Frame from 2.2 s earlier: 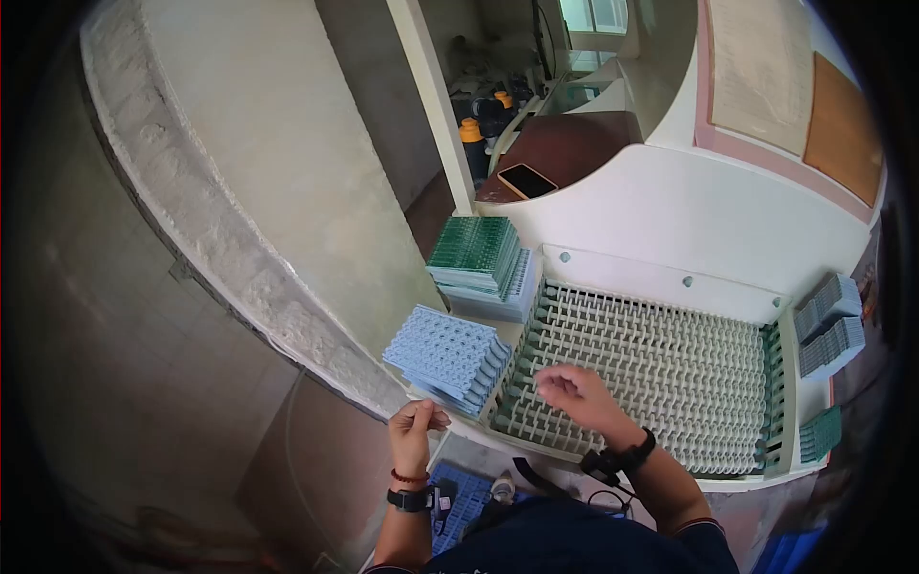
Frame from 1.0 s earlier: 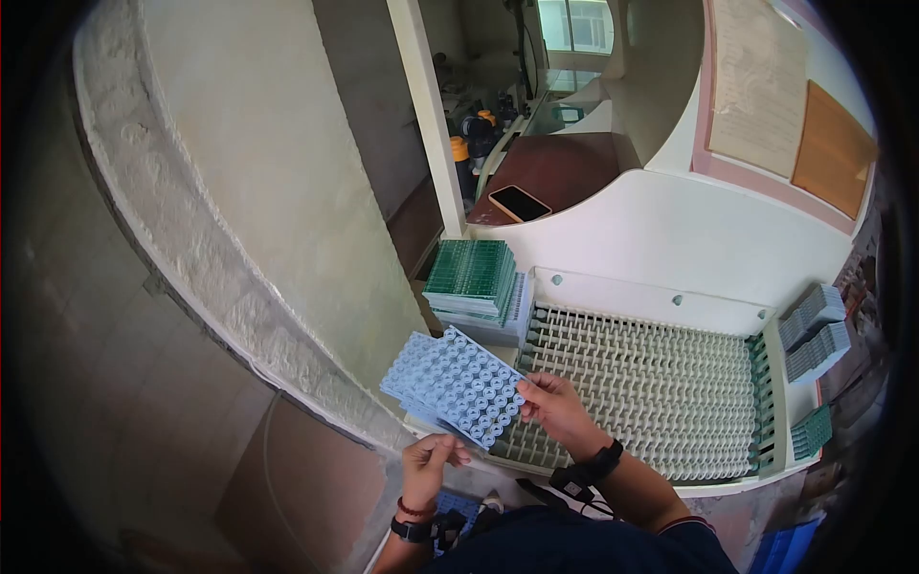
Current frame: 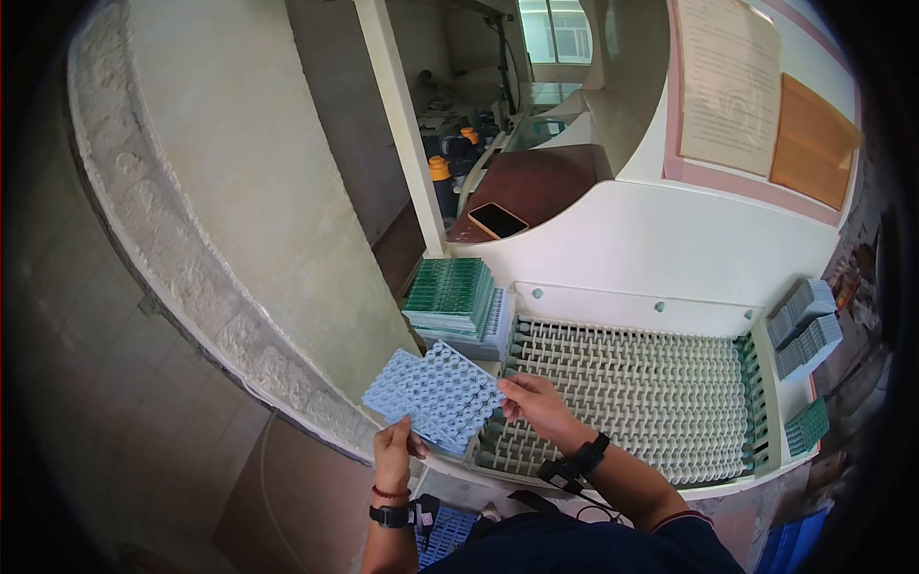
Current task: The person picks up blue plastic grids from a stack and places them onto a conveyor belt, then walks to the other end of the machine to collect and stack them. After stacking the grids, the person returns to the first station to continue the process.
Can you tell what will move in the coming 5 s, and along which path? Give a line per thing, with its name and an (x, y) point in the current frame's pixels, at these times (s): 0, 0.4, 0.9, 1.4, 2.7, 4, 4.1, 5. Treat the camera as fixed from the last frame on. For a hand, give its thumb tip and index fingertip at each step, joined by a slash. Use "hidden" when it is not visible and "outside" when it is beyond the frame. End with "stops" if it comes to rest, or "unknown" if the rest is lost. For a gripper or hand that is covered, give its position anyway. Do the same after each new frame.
blue plastic grid: hidden hidden hidden hidden hidden (616, 425) (623, 424) (669, 416)
blue plastic grid: (448, 395) (442, 396) (444, 397) (432, 417) (573, 448) (671, 433) (708, 398) (708, 398)
left hand: (403, 418)/(417, 441) (403, 420)/(416, 444) (406, 421)/(415, 440) (388, 435)/(385, 457) (542, 450)/(549, 449) (605, 464)/(614, 445) (610, 463)/(620, 447) (614, 456)/(621, 429)
right hand: (502, 381)/(496, 391) (492, 389)/(489, 398) (484, 388)/(483, 384) (477, 427)/(477, 410) (597, 459)/(597, 454) (664, 437)/(670, 435) (647, 443)/(650, 446) (675, 448)/(684, 430)

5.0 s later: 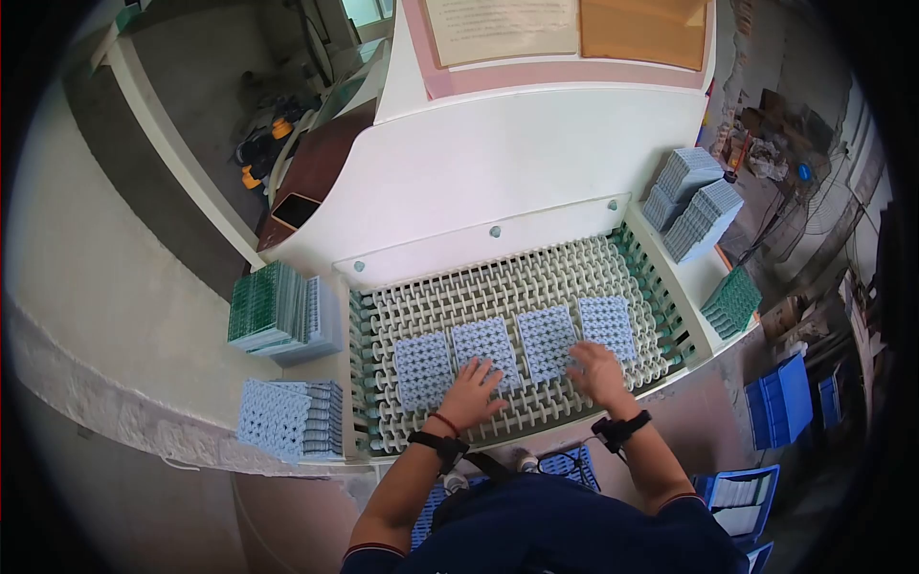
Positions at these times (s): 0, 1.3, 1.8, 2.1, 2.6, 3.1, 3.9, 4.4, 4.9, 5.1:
blue plastic grid: (484, 356) (460, 306) stops
blue plastic grid: (549, 343) (507, 295) stops
blue plastic grid: hidden (179, 456) (162, 456) (239, 437) (329, 422) (386, 388) (364, 371) stops
blue plastic grid: hidden hidden hidden hidden hidden hidden hidden hidden (437, 381) (523, 339)
blue plastic grid: hidden hidden hidden hidden hidden (404, 429) (397, 414) (415, 406) (412, 408) (409, 412)
left hand: (503, 403)/(499, 373) (407, 464)/(404, 449) (372, 453)/(374, 426) (388, 429)/(390, 406) (400, 431)/(407, 419) (389, 440)/(395, 430) (394, 442)/(403, 427) (414, 435)/(424, 426) (406, 434)/(418, 424) (402, 436)/(415, 426)
right hand: (570, 373)/(574, 352) (289, 455)/(256, 404) (340, 450)/(310, 401) (400, 454)/(394, 407) (463, 416)/(470, 421) (477, 391)/(477, 397) (518, 388)/(519, 392) (468, 439)/(474, 432) (522, 384)/(520, 391) (578, 338)/(577, 344)

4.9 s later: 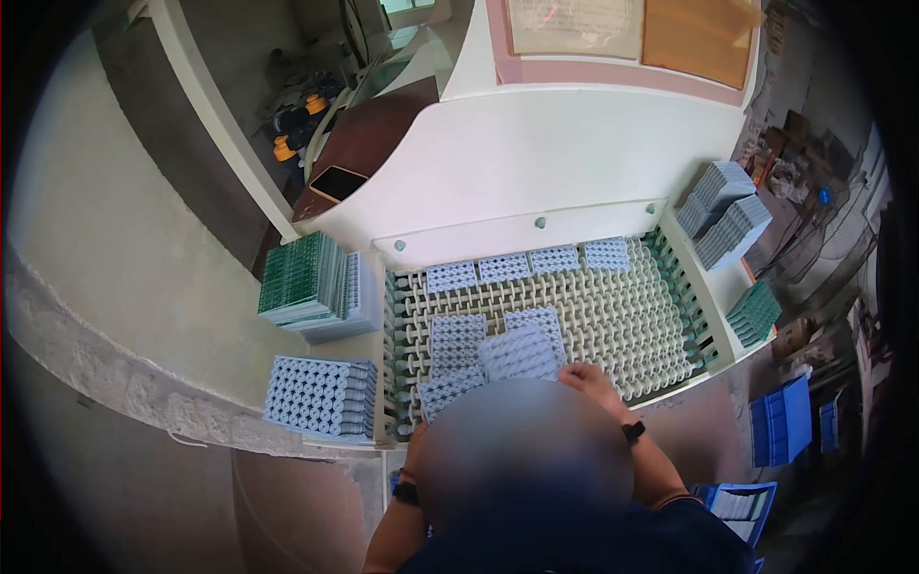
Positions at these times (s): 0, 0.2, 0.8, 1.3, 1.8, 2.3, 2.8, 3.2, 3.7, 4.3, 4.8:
blue plastic grid: (534, 333) (534, 333) (534, 333) (517, 318) (503, 288) stops
blue plastic grid: (520, 359) (586, 325) (643, 308) (614, 283) stops
blue plastic grid: (451, 393) (446, 396) (437, 404) (439, 403) (447, 401) (455, 385) (446, 385) (442, 291) stops
blue plastic grid: hidden hidden hidden hidden hidden hidden (484, 379) (512, 365) (496, 283) stops
blue plastic grid: hidden hidden hidden hidden hidden (518, 379) (545, 369) (571, 358) (548, 277) stops
blue plastic grid: hidden hidden hidden hidden hidden hidden hidden hidden (312, 392) (298, 394) (418, 356)
left hand: (441, 419)/(453, 409) (437, 422)/(449, 412) (429, 430)/(443, 418) (433, 445)/(445, 425) (430, 436)/(442, 423) (442, 406)/(434, 390) (497, 434)/(485, 399) (534, 414)/(520, 380) (484, 432)/(477, 413) (437, 463)/(433, 449) (434, 454)/(430, 444)
right hand: (561, 375)/(558, 381) (614, 334)/(611, 339) (657, 312)/(665, 304) (520, 347)/(520, 328) (480, 363)/(482, 347) (542, 392)/(546, 399) (556, 407)/(558, 384) (587, 390)/(589, 368) (513, 422)/(510, 382) (324, 441)/(295, 375) (445, 405)/(447, 353)

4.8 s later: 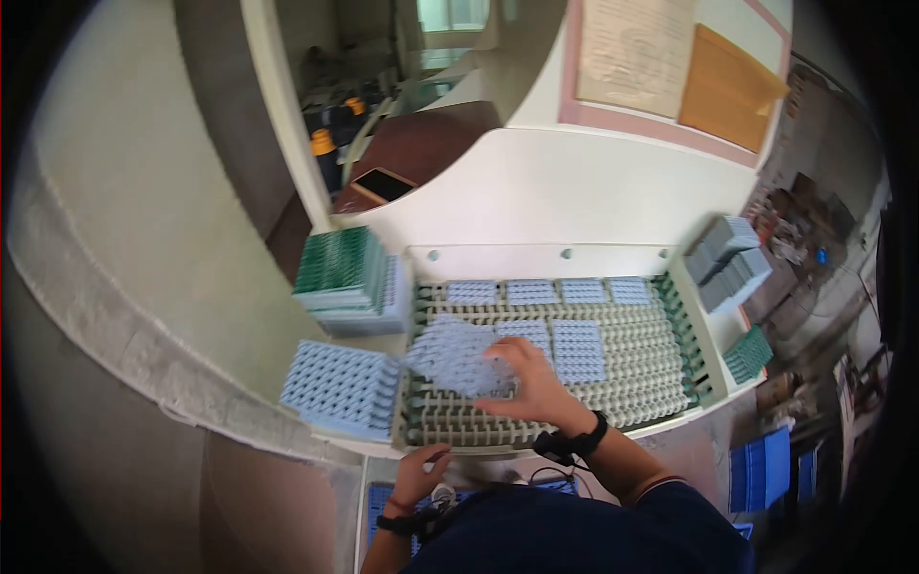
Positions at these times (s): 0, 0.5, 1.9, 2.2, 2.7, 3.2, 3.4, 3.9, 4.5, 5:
blue plastic grid: (459, 356) (639, 339) (625, 299) stops
blue plastic grid: hidden hidden hidden hidden hidden (489, 385) (488, 380) (492, 365) (486, 301) (486, 301)
blue plastic grid: hidden (332, 381) (382, 375) (463, 389) (498, 401) (558, 379) (594, 373) (647, 353) (632, 294) (632, 294)
left hand: (450, 458)/(446, 448) (464, 451)/(462, 445) (444, 445)/(447, 429) (462, 418)/(474, 415) (473, 413)/(480, 414) (489, 433)/(481, 400) (487, 427)/(477, 396) (499, 422)/(486, 392) (473, 453)/(468, 432) (452, 470)/(448, 454)
right hand: (483, 404)/(492, 354) (627, 357)/(647, 347) (417, 422)/(418, 350) (474, 436)/(502, 379) (528, 405)/(529, 406) (582, 380)/(585, 383) (616, 373)/(618, 374) (635, 367)/(640, 356) (509, 417)/(514, 372) (352, 434)/(321, 369)

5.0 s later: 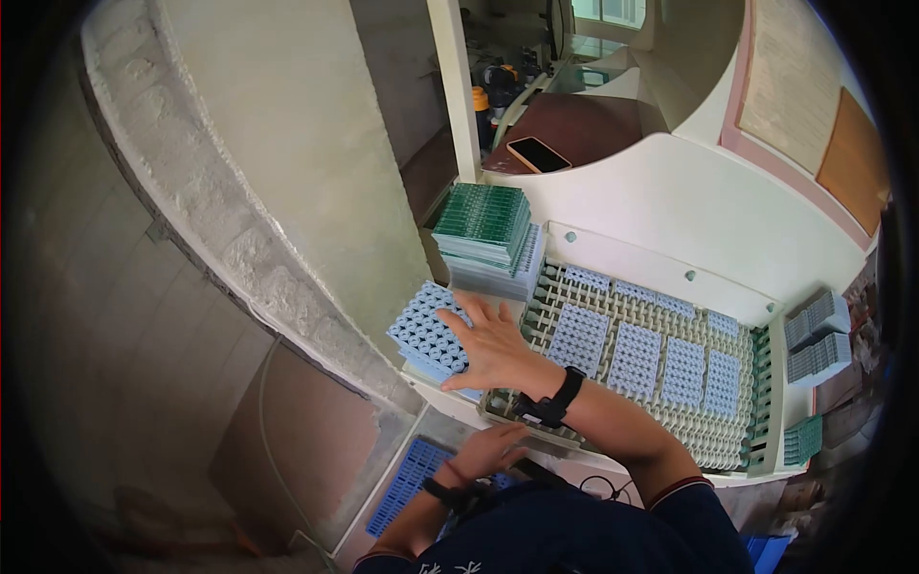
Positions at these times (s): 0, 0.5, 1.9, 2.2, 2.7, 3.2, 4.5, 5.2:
blue plastic grid: (438, 326) (511, 348) (614, 388) (600, 379) (598, 306) stops
blue plastic grid: hidden hidden hidden hidden hidden (663, 397) (688, 324) (688, 324)
blue plastic grid: hidden hidden hidden hidden hidden hidden (733, 380) (739, 351)
blue plastic grid: hidden hidden (538, 420) (542, 424) (549, 418) (540, 422) (561, 416) (559, 404)
left hand: (522, 449)/(525, 432) (523, 436)/(530, 409) (523, 425)/(529, 413) (520, 432)/(528, 417) (534, 428)/(539, 414) (519, 427)/(535, 413) (545, 432)/(552, 418) (555, 431)/(566, 419)
right hand: (451, 384)/(444, 312) (527, 407)/(531, 347) (629, 418)/(624, 421) (616, 407)/(612, 410) (590, 429)/(587, 436) (691, 407)/(686, 409) (743, 401)/(739, 404) (607, 437)/(607, 446)

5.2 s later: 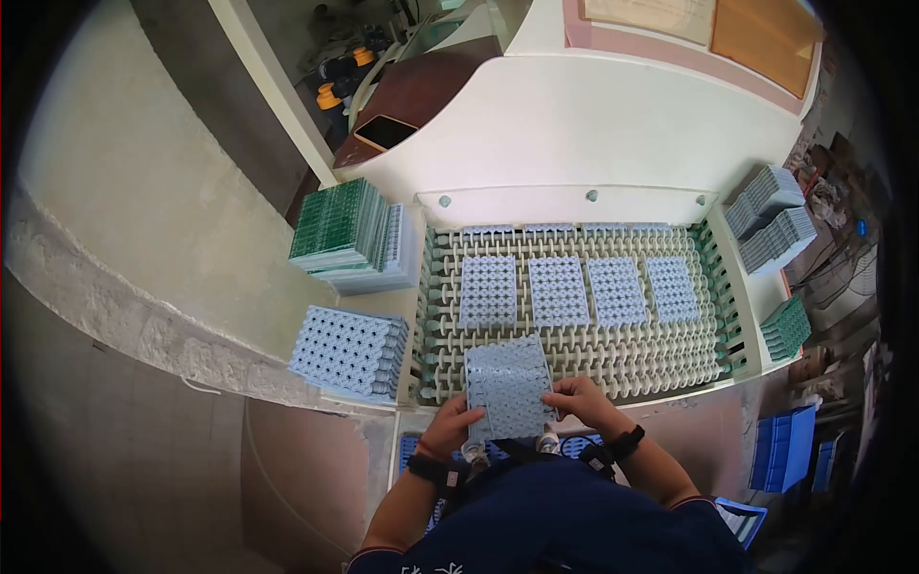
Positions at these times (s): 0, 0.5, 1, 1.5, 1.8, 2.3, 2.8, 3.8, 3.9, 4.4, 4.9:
blue plastic grid: (490, 375) (488, 367) (489, 354) (490, 344) (491, 310) stops
blue plastic grid: hidden hidden (628, 351) (629, 339) (632, 334) (628, 294) stops
blue plastic grid: (510, 387) (564, 366) (675, 342) (688, 327) stops
blue plastic grid: hidden hidden hidden hidden (340, 348) (340, 348) (335, 349) (516, 360) (521, 368) (550, 366) (631, 352)
left hand: (481, 411)/(493, 392) (478, 382)/(479, 366) (498, 396)/(486, 366) (503, 395)/(492, 363) (489, 407)/(479, 379) (459, 426)/(452, 405) (453, 440)/(447, 417) (493, 377)/(508, 375) (497, 381)/(510, 378) (485, 378)/(485, 378) (500, 394)/(491, 364)
right hand: (545, 398)/(550, 406) (591, 374)/(596, 383) (697, 353)/(695, 356) (649, 366)/(659, 348) (627, 375)/(638, 353) (452, 429)/(453, 348) (357, 406)/(346, 321) (546, 393)/(569, 355) (558, 384)/(564, 371) (582, 376)/(581, 380) (657, 361)/(659, 363)

